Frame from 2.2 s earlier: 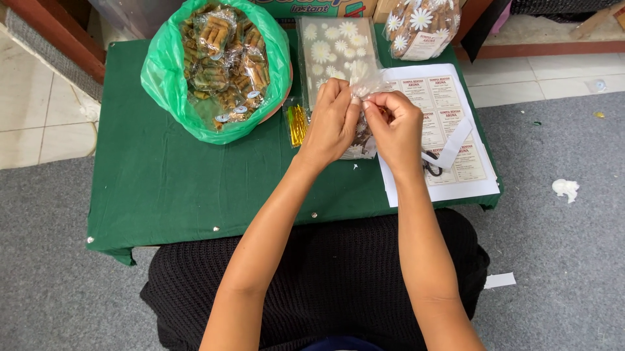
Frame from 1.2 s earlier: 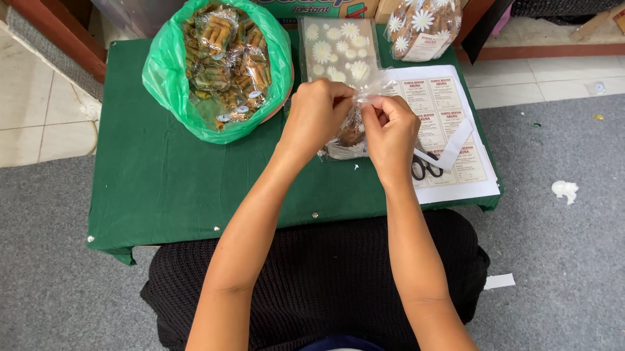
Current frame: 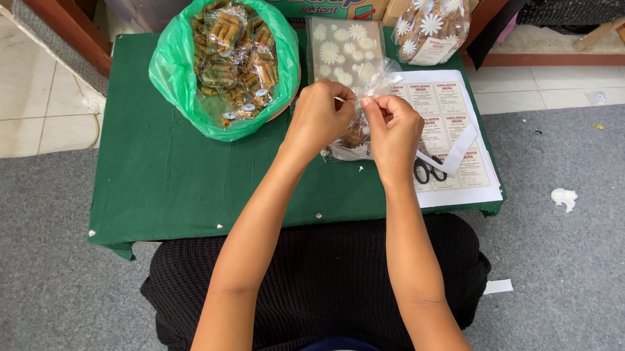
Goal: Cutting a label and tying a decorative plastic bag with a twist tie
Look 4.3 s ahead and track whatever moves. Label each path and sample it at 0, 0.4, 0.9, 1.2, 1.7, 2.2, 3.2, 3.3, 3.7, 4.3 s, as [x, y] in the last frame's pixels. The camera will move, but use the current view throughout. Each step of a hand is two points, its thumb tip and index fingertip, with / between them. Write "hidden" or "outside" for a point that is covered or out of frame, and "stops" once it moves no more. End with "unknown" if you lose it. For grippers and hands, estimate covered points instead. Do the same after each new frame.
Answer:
gold twist tie: [340, 98] [336, 97] [329, 98] [334, 99] [342, 102] [347, 103] [358, 105] [358, 105] [360, 108] [363, 109]
left hand: [347, 104]/[351, 106] [350, 105]/[352, 104] [346, 106]/[350, 105] [340, 107]/[342, 115] [349, 104]/[350, 108] [351, 110]/[353, 113] [352, 110]/[351, 95] [354, 110]/[355, 94] [358, 113]/[366, 102] [355, 112]/[357, 116]
right hand: [366, 100]/[367, 111] [366, 99]/[368, 110] [363, 99]/[366, 109] [363, 98]/[368, 108] [363, 100]/[364, 109] [362, 99]/[366, 110] [368, 107]/[362, 108] [369, 107]/[363, 108] [371, 108]/[364, 110] [374, 111]/[367, 107]

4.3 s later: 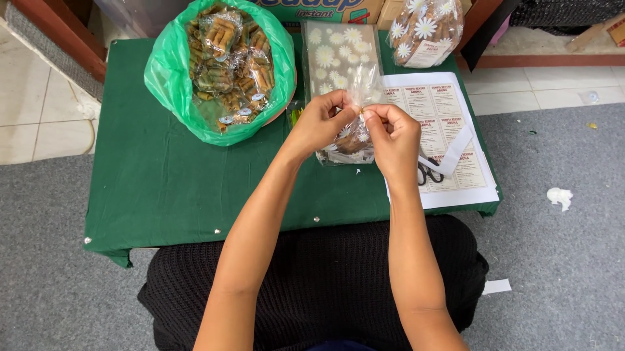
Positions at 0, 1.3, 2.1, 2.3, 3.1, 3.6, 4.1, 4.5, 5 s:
right hand: [370, 114]/[363, 110] [364, 116]/[365, 115] [372, 114]/[373, 106] [377, 117]/[390, 111] [380, 115]/[390, 118] [380, 123]/[390, 114] [367, 115]/[371, 110] [370, 115]/[371, 115] [370, 114]/[370, 115]

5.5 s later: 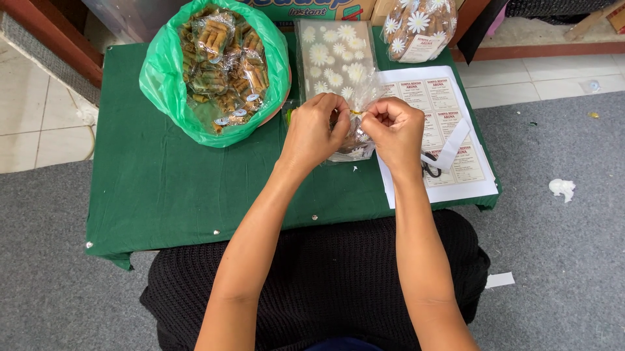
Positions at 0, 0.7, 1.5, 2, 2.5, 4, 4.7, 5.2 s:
left hand: [345, 113]/[343, 117] [346, 113]/[348, 114] [347, 115]/[350, 114] [348, 118]/[349, 117] [351, 113]/[353, 118] [347, 110]/[352, 110] [358, 116]/[356, 111] [361, 112]/[356, 110]
right hand: [366, 118]/[366, 120] [366, 112]/[367, 109] [369, 121]/[369, 116] [360, 118]/[362, 110] [348, 116]/[359, 118] [360, 107]/[359, 114] [361, 106]/[359, 113] [368, 115]/[359, 106]

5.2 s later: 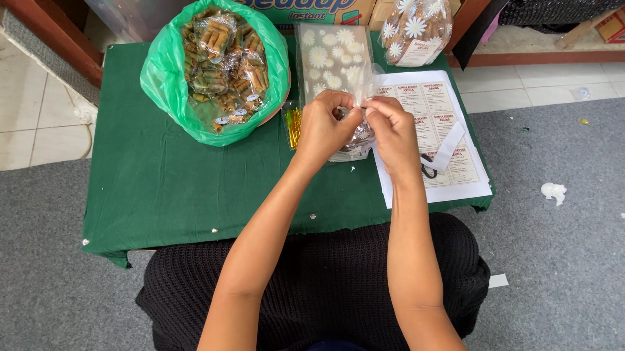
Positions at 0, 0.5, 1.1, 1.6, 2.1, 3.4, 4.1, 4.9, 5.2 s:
daisy-print plastic bag of snacks: [358, 133] [356, 131] [352, 128] [350, 129] [349, 129] [345, 132] [348, 131] stops
left hand: [359, 112]/[355, 110] [353, 112]/[353, 112] [346, 104]/[347, 106] [347, 106]/[348, 111] [348, 109]/[350, 108] [344, 114]/[345, 107] [348, 113]/[349, 105] [348, 112]/[349, 99] [349, 113]/[348, 100]
right hand: [367, 114]/[358, 106] [367, 109]/[363, 103] [368, 104]/[364, 105] [359, 105]/[357, 102] [358, 102]/[357, 102] [358, 114]/[353, 106] [356, 108]/[357, 101] [358, 104]/[355, 102] [366, 106]/[364, 98]

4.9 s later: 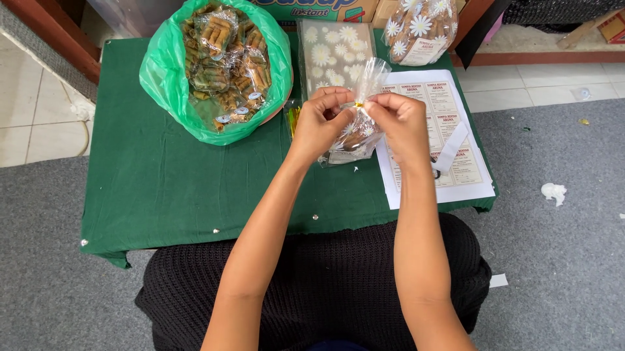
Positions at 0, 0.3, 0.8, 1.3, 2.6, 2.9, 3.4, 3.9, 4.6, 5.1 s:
left hand: [353, 113]/[355, 100] [355, 114]/[354, 100] [359, 112]/[361, 106] [370, 62]/[360, 77] [347, 79]/[359, 83] [349, 77]/[361, 77] [341, 98]/[362, 74] [343, 105]/[354, 92] [352, 93]/[368, 75] [335, 80]/[360, 75]
right hand: [365, 105]/[362, 103] [372, 107]/[370, 99] [370, 113]/[371, 109] [392, 93]/[403, 66] [376, 94]/[375, 84] [384, 110]/[380, 110] [381, 126]/[383, 122] [395, 111]/[388, 93] [401, 124]/[414, 105] [394, 110]/[400, 85]

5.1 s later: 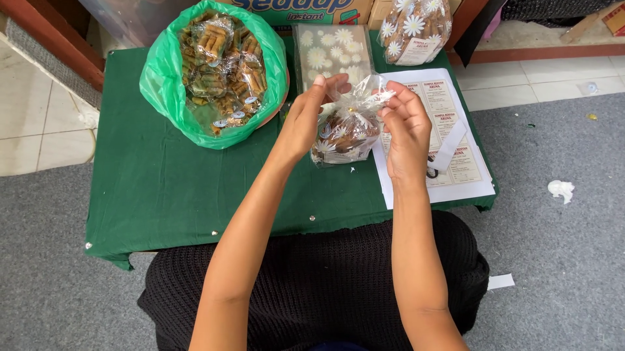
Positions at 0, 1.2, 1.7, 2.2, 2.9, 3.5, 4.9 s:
daisy-print plastic bag of snacks: [347, 127] [342, 128] [344, 126] [344, 127] [347, 126] [347, 127] [447, 48]
left hand: [321, 81]/[348, 76] [360, 60]/[379, 83] [347, 67]/[366, 79] [336, 107]/[347, 107] [315, 109]/[317, 62] [306, 150]/[310, 128] [423, 52]/[407, 48]
right hand: [385, 110]/[390, 85] [365, 111]/[359, 105] [399, 85]/[388, 77] [380, 100]/[375, 97] [396, 94]/[408, 61] [404, 126]/[384, 120] [497, 44]/[468, 50]

